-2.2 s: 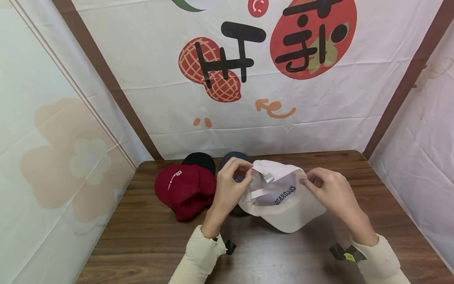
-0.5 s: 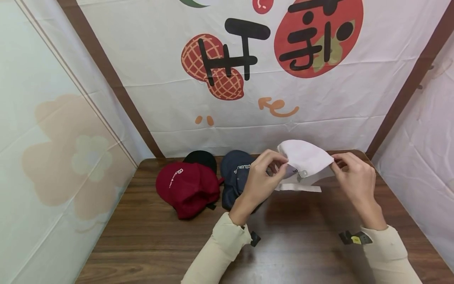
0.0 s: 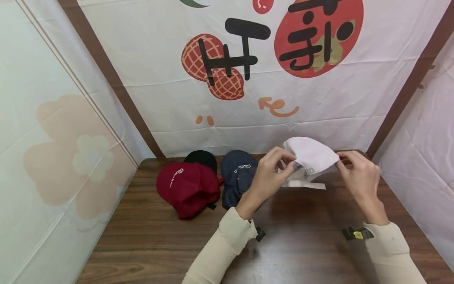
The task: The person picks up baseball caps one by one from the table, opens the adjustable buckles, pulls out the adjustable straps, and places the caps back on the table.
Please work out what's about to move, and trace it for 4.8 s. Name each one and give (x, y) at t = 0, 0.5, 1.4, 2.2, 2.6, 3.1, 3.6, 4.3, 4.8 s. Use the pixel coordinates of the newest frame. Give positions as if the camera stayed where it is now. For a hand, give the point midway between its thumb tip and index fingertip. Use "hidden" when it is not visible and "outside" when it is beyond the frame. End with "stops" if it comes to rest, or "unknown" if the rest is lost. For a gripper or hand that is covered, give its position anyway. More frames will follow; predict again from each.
white baseball cap: (310, 160) (314, 160) (313, 166) (315, 175) (313, 175) stops
left hand: (285, 162) (292, 165) (297, 176) (301, 186) (304, 189) (304, 191) (305, 194) (302, 196) (297, 195)
right hand: (327, 154) (332, 156) (332, 165) (330, 173) (330, 173) (328, 174) (325, 176) (324, 174) (319, 172)

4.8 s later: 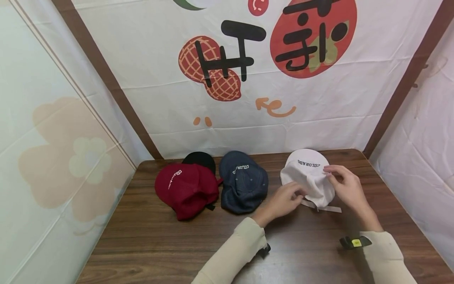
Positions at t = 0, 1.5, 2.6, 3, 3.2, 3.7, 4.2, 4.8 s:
left hand: (295, 195) (255, 181) (234, 183) (233, 189) (234, 191) (237, 196) stops
right hand: (316, 172) (285, 179) (266, 187) (262, 189) (260, 189) (255, 192) stops

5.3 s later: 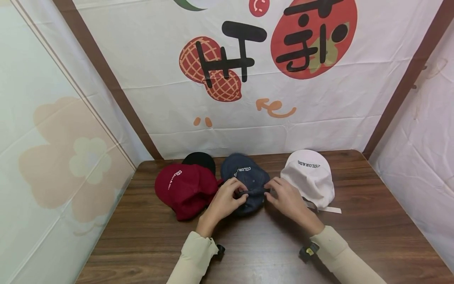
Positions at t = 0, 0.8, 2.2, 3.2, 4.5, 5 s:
left hand: (237, 194) (238, 187) (239, 180) (235, 172) (228, 168) (227, 167)
right hand: (256, 190) (258, 185) (262, 182) (264, 192) (257, 194) (260, 188)

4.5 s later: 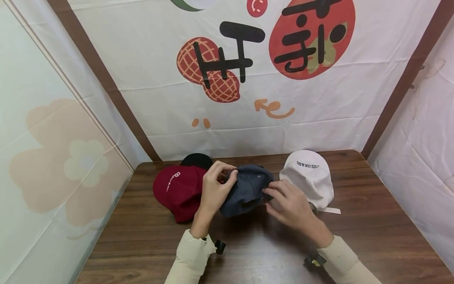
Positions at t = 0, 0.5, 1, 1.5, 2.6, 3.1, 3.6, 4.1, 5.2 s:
navy blue baseball cap: (246, 190) (246, 188) (247, 187) (251, 191) (257, 193) (260, 195) (263, 208) (265, 211) (265, 223)
left hand: (227, 170) (226, 168) (226, 167) (229, 169) (235, 181) (233, 182) (235, 181) (239, 180) (266, 183)
right hand: (257, 195) (259, 190) (261, 187) (266, 186) (272, 175) (273, 173) (271, 177) (275, 178) (269, 181)

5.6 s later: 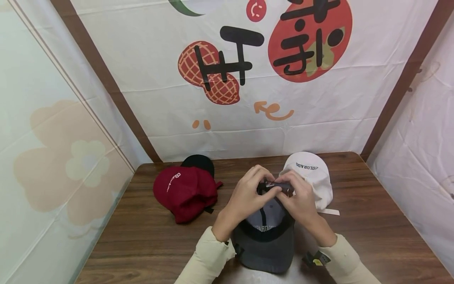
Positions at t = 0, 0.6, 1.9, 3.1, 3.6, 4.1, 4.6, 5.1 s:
left hand: (267, 185) (263, 183) (263, 182) (258, 181) (255, 178) (252, 177) (253, 182) (255, 183)

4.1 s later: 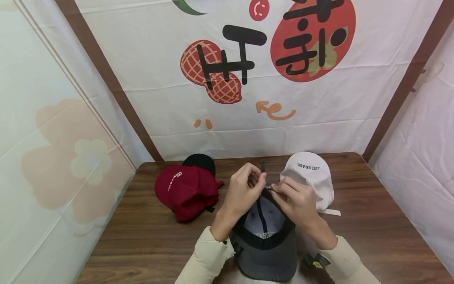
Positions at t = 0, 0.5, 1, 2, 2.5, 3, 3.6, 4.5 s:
left hand: (254, 176) (255, 182) (256, 183) (255, 185) (253, 186) (250, 186) (249, 187) (254, 183)

